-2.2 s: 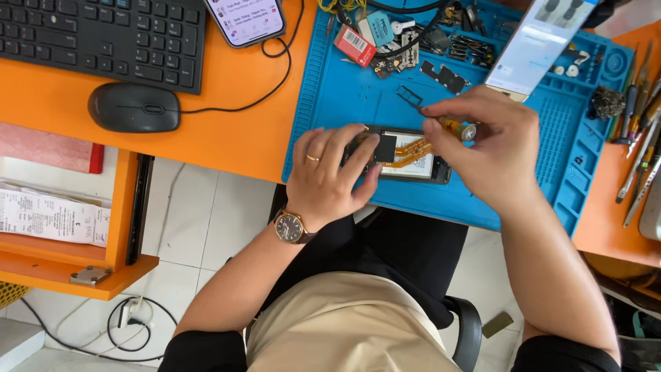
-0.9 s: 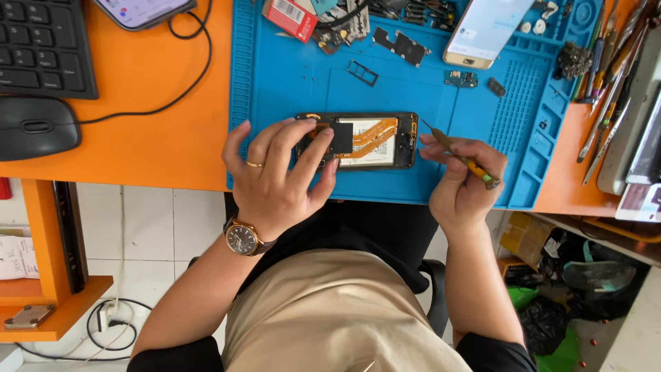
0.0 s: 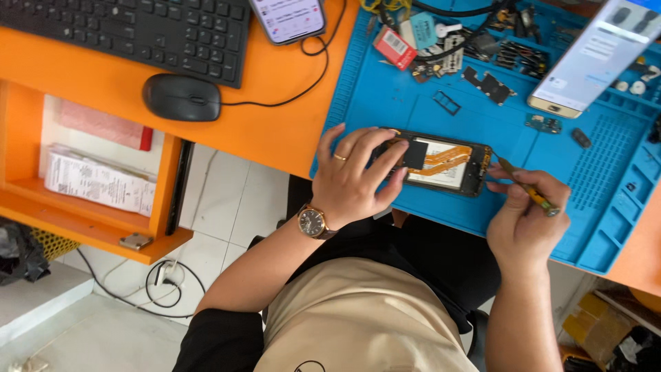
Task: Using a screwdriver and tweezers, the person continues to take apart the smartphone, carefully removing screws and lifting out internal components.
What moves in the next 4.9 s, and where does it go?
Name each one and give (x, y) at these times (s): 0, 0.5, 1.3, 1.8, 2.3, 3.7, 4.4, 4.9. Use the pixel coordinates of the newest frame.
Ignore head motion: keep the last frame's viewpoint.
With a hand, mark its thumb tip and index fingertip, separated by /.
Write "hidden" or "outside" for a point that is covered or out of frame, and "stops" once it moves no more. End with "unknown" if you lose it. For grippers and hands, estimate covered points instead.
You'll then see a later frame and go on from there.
yellow-handled precision screwdriver: (525, 184) (536, 196) (521, 190) (515, 192) (520, 194) (580, 144) (511, 119) (459, 100)
right hand: (522, 188)/(526, 183) (532, 200)/(530, 191) (512, 193)/(511, 184) (505, 192)/(505, 187) (509, 195)/(507, 188) (495, 159)/(547, 176) (515, 155)/(544, 161) (443, 111)/(451, 100)

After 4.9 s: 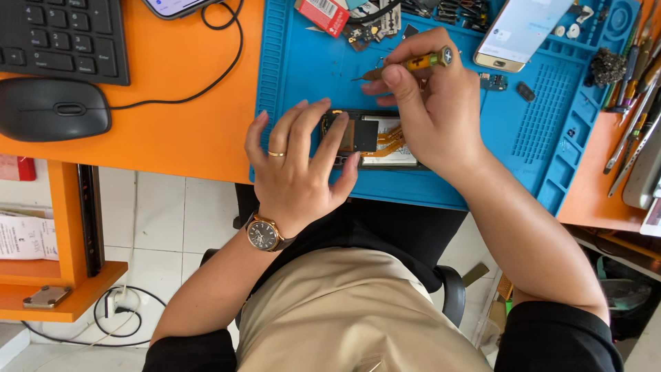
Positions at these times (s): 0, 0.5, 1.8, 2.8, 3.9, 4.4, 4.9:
yellow-handled precision screwdriver: (405, 65) (411, 94) (408, 128) (443, 75) (393, 95) (369, 91) (402, 55)
right hand: (389, 80)/(396, 66) (405, 104)/(409, 91) (402, 136)/(410, 125) (374, 118)/(424, 120) (373, 104)/(376, 100) (348, 101)/(357, 90) (382, 60)/(393, 55)

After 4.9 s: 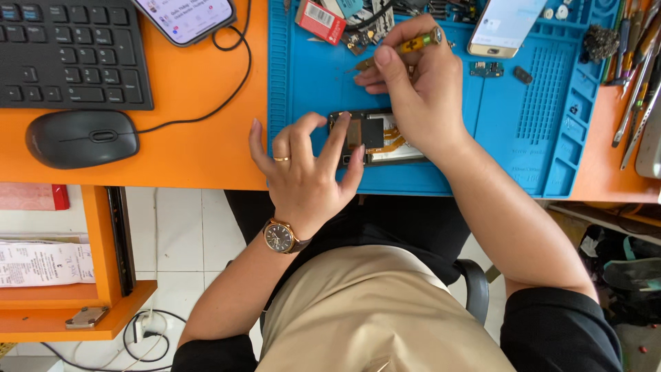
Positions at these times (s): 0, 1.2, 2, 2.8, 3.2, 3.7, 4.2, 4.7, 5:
yellow-handled precision screwdriver: (398, 51) (508, 157) (545, 152) (559, 142) (556, 154) (499, 145) (464, 161) (468, 150) (468, 145)
opened black smartphone with orange flex cables: (384, 137) (398, 135) (359, 122) (352, 129) (368, 125) stops
left hand: (359, 148)/(345, 122) (363, 148)/(351, 117) (375, 153)/(370, 75) (345, 133)/(308, 138) (351, 126)/(301, 141) (389, 165)/(376, 124) (328, 166)/(316, 153) (378, 155)/(367, 125) (377, 155)/(369, 121)
right hand: (379, 58)/(389, 52) (499, 164)/(498, 154) (549, 160)/(519, 151) (568, 146)/(558, 138) (568, 159)/(562, 152) (496, 149)/(487, 139) (463, 168)/(461, 154) (466, 153)/(466, 145) (470, 148)/(465, 143)

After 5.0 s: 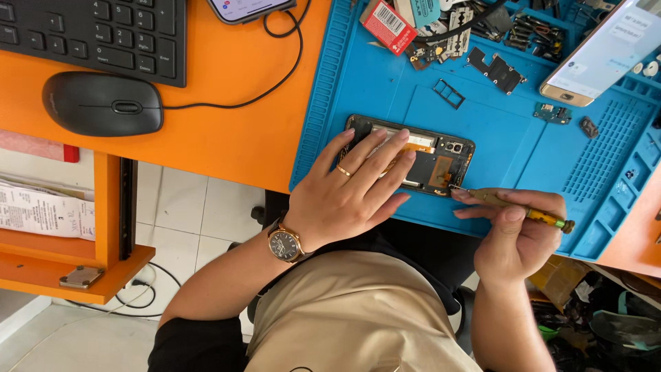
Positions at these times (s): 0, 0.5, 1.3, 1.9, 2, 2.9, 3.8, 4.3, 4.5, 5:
yellow-handled precision screwdriver: (512, 207) (479, 210) (519, 220) (586, 236) (589, 237) (595, 236) (589, 244) (559, 234) (556, 215) (527, 195)
opened black smartphone with orange flex cables: (406, 156) (406, 156) (406, 156) (406, 156) (402, 155) (470, 114) (416, 142) (399, 146) (395, 146) (414, 161)
left hand: (411, 194)/(411, 159) (426, 197)/(418, 176) (397, 138)/(394, 140) (413, 192)/(438, 130) (404, 190)/(432, 128) (498, 141)/(484, 59) (405, 179)/(391, 133) (370, 176)/(339, 150) (360, 157)/(328, 156) (454, 225)/(454, 189)
right hand: (516, 213)/(507, 200) (476, 217)/(472, 205) (517, 227)/(503, 209) (591, 240)/(569, 223) (590, 242)/(570, 221) (598, 239)/(576, 223) (585, 250)/(570, 231) (551, 235)/(541, 224) (547, 220)/(536, 209) (507, 193)/(506, 184)

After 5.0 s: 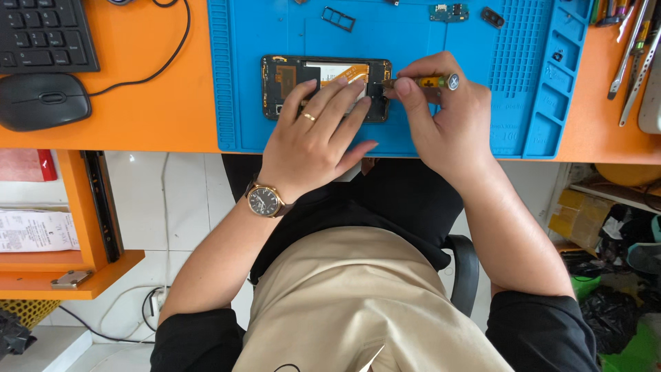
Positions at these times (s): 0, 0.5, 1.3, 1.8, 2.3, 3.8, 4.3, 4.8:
yellow-handled precision screwdriver: (423, 83) (408, 79) (432, 43) (464, 61) (468, 71) (466, 60) (447, 85) (481, 80)
small dark phone component: hidden hidden hidden hidden hidden (382, 88) (374, 61) (366, 38)
left hand: (380, 142)/(368, 105) (373, 135)/(365, 102) (370, 138)/(365, 100) (369, 129)/(366, 102) (345, 86)/(345, 89) (324, 79)/(304, 28) (385, 99)/(377, 95) (374, 49)/(350, 35)
right hand: (400, 84)/(405, 81) (387, 80)/(390, 84) (393, 83)/(371, 73) (400, 86)/(397, 83) (404, 99)/(414, 97) (405, 93)/(407, 89) (429, 93)/(424, 90) (477, 79)/(483, 78)

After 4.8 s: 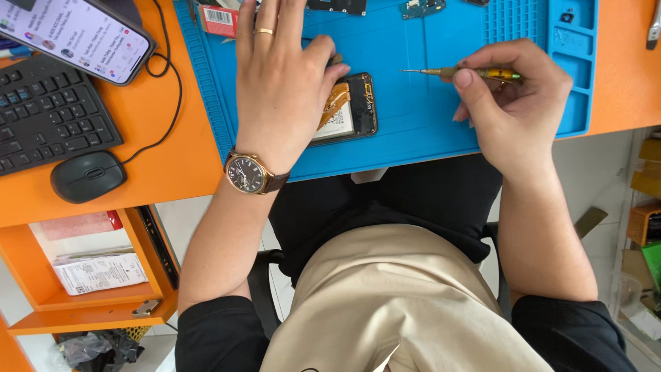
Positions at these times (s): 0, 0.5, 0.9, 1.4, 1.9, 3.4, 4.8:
yellow-handled precision screwdriver: (465, 73) (414, 98) (433, 77) (438, 75) (427, 74) (435, 87) (427, 101)
small dark phone component: (337, 59) (331, 63) (325, 67) (325, 67) (325, 67) (372, 83) hidden
left hand: (350, 65)/(322, 59) (365, 106)/(353, 103) (232, 52)/(225, 58) (261, 49)/(249, 46) (217, 36)/(225, 26) (370, 95)/(371, 81) (383, 107)/(392, 105)
right hand: (459, 74)/(468, 70) (406, 102)/(408, 94) (432, 78)/(437, 79) (436, 77)/(443, 76) (424, 79)/(435, 69) (431, 88)/(434, 85) (422, 110)/(401, 89)

